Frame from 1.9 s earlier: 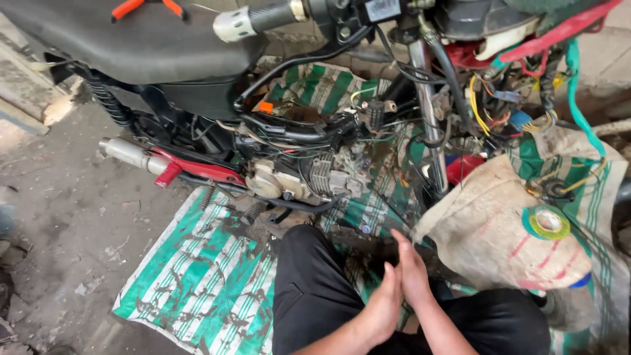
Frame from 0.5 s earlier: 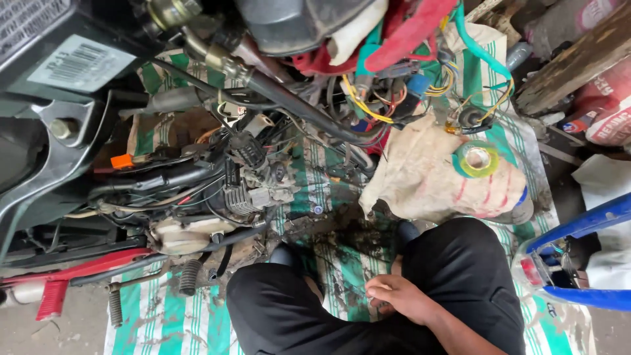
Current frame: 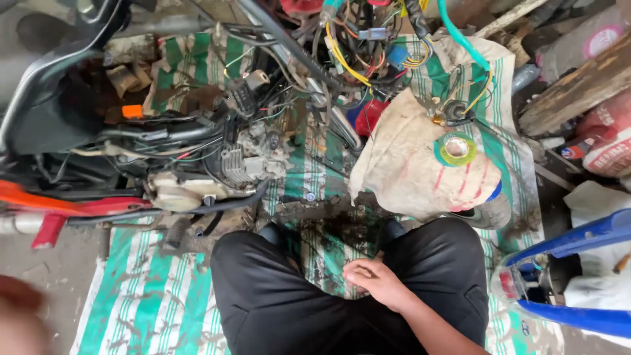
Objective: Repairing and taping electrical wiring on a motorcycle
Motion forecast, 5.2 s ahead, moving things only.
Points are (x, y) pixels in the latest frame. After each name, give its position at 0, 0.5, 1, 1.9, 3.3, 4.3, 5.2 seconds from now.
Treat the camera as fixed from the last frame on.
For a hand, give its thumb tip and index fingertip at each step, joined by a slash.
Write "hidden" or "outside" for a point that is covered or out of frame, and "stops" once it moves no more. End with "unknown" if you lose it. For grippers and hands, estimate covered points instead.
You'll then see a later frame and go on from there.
orange-handled wire stripper: hidden (391, 287) (431, 265) (456, 273) stops
gray cable with red and black leads: hidden (326, 119) (328, 130) (336, 197) (334, 176) (334, 187) (323, 187)
strip of old black electrical tape: hidden hidden hidden (336, 207) (335, 199) (334, 203) (324, 202)
right hand: (349, 275)/(343, 271) (386, 303)/(369, 294) (440, 267)/(449, 261) (358, 194)/(344, 188) (334, 187)/(334, 190) (336, 186)/(330, 193) (329, 204)/(325, 201)

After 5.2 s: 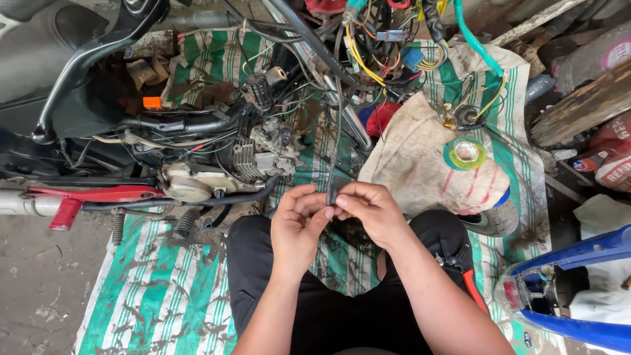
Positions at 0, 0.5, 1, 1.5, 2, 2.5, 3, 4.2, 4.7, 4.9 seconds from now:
left hand: (331, 211)/(315, 187) (324, 206)/(318, 190) (328, 203)/(317, 188) (320, 196)/(311, 191) (328, 207)/(317, 187) (326, 208)/(311, 210) (337, 208)/(327, 193) (317, 207)/(316, 197) (337, 214)/(334, 189) (334, 215)/(329, 193)
right hand: (336, 199)/(333, 196) (336, 208)/(339, 211) (354, 193)/(347, 180) (330, 206)/(312, 194) (343, 206)/(345, 206) (304, 243)/(301, 235) (338, 202)/(312, 178) (326, 219)/(320, 199) (336, 197)/(322, 179) (340, 198)/(337, 190)

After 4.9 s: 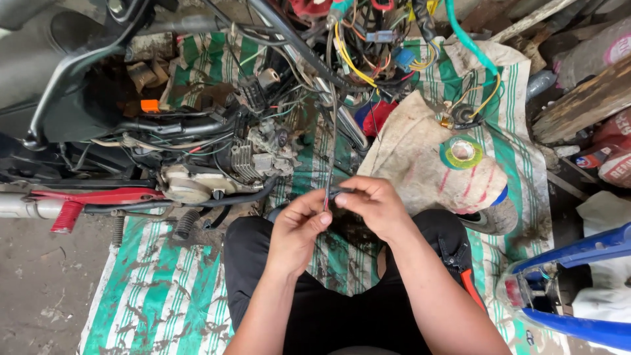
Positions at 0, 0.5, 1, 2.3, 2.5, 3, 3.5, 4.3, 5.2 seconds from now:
strip of old black electrical tape: (336, 194) (333, 224) (338, 178) (339, 190) (339, 192) (340, 191) (339, 189) (339, 185) hidden
left hand: (331, 218)/(326, 196) (325, 215)/(332, 217) (336, 215)/(318, 187) (336, 213)/(319, 183) (339, 218)/(328, 187) (321, 221)/(318, 189) (329, 219)/(339, 216) (334, 222)/(327, 186) (334, 218)/(320, 180)
right hand: (337, 201)/(334, 192) (319, 218)/(321, 215) (358, 194)/(345, 155) (357, 206)/(352, 191) (349, 184)/(331, 158) (347, 197)/(341, 188) (345, 222)/(341, 209) (349, 184)/(337, 177) (334, 211)/(328, 199)

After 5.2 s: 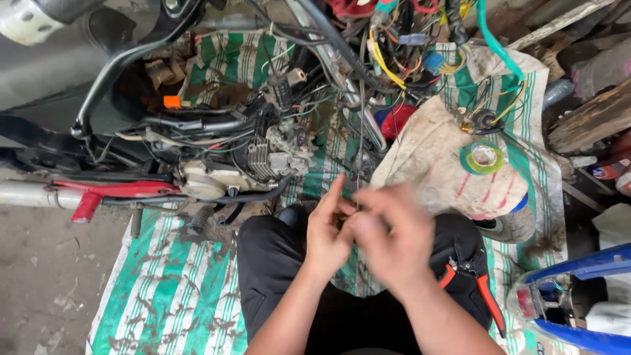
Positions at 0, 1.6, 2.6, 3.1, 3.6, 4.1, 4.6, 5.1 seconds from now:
gray cable with red and black leads: (359, 173) (361, 183) (350, 176) (353, 169) (355, 185) (343, 185) (335, 180) (322, 178)
strip of old black electrical tape: hidden hidden (375, 181) (336, 250) (343, 208) (349, 172) (349, 170) (413, 205)
left hand: (355, 217)/(343, 179) (360, 221)/(339, 172) (332, 220)/(331, 184) (358, 233)/(349, 217) (358, 228)/(347, 190) (345, 229)/(346, 199) (325, 226)/(330, 199) (314, 218)/(314, 197)
right hand: (362, 209)/(355, 197) (394, 175)/(387, 160) (387, 193)/(382, 194) (334, 196)/(336, 194) (377, 187)/(377, 174) (358, 179)/(347, 162) (356, 173)/(350, 165) (431, 199)/(423, 188)

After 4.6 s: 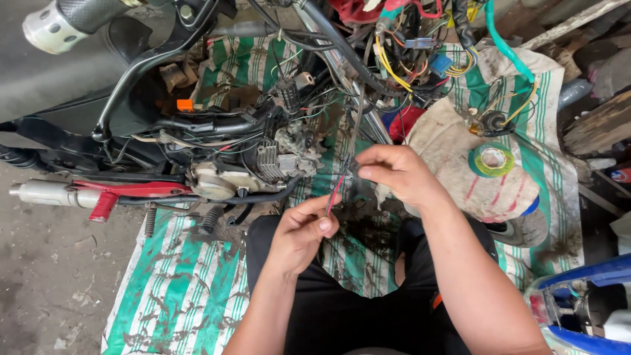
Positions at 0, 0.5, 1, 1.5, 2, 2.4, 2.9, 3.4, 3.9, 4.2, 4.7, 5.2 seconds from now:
gray cable with red and black leads: (341, 179) (329, 178) (348, 174) (366, 173) (370, 161) (373, 160) (367, 166) (356, 173) (337, 159) (344, 148) (355, 108) (338, 131)
strip of old black electrical tape: (356, 170) (420, 205) (420, 210) (398, 200) (376, 190) (375, 197) (378, 198) (447, 143) (439, 139) stops
left hand: (331, 226)/(336, 199) (321, 218)/(321, 197) (341, 208)/(344, 190) (363, 204)/(366, 196) (343, 202)/(350, 197) (343, 203)/(355, 196) (350, 209)/(360, 200) (348, 210)/(357, 199) (320, 196)/(324, 186) (334, 173)/(327, 167) (359, 110)/(352, 99) (328, 115)/(328, 106)
right hand: (363, 173)/(357, 165) (438, 199)/(430, 188) (426, 209)/(427, 181) (365, 183)/(364, 184) (385, 181)/(383, 190) (391, 184)/(384, 193) (388, 198)/(376, 184) (453, 150)/(450, 136) (457, 130)/(452, 129) (464, 103)/(459, 94) (399, 35)/(399, 18) (416, 11)/(405, 17)

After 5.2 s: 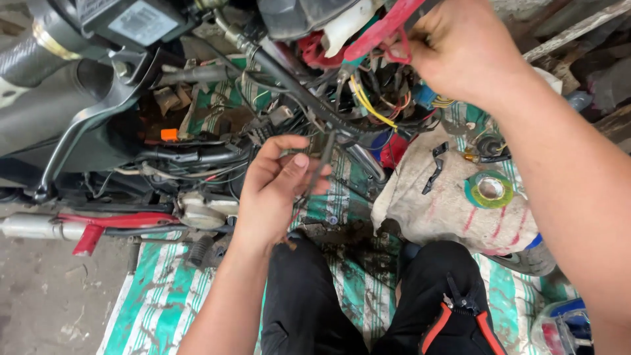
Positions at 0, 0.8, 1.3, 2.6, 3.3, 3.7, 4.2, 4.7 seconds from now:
gray cable with red and black leads: (317, 173) (323, 191) (309, 176) (322, 186) stops
left hand: (304, 158)/(305, 147) (325, 184)/(330, 167) (303, 176)/(311, 169) (331, 242)/(329, 232) (315, 224)/(303, 198) (310, 228)/(292, 201) (350, 266)/(348, 253) (366, 281)/(365, 270)
right hand: (396, 45)/(384, 52) (399, 44)/(390, 53) (397, 75)/(382, 70) (409, 103)/(399, 98) (427, 74)/(413, 79) (405, 122)/(396, 113) (422, 80)/(404, 93) (429, 73)/(393, 86)

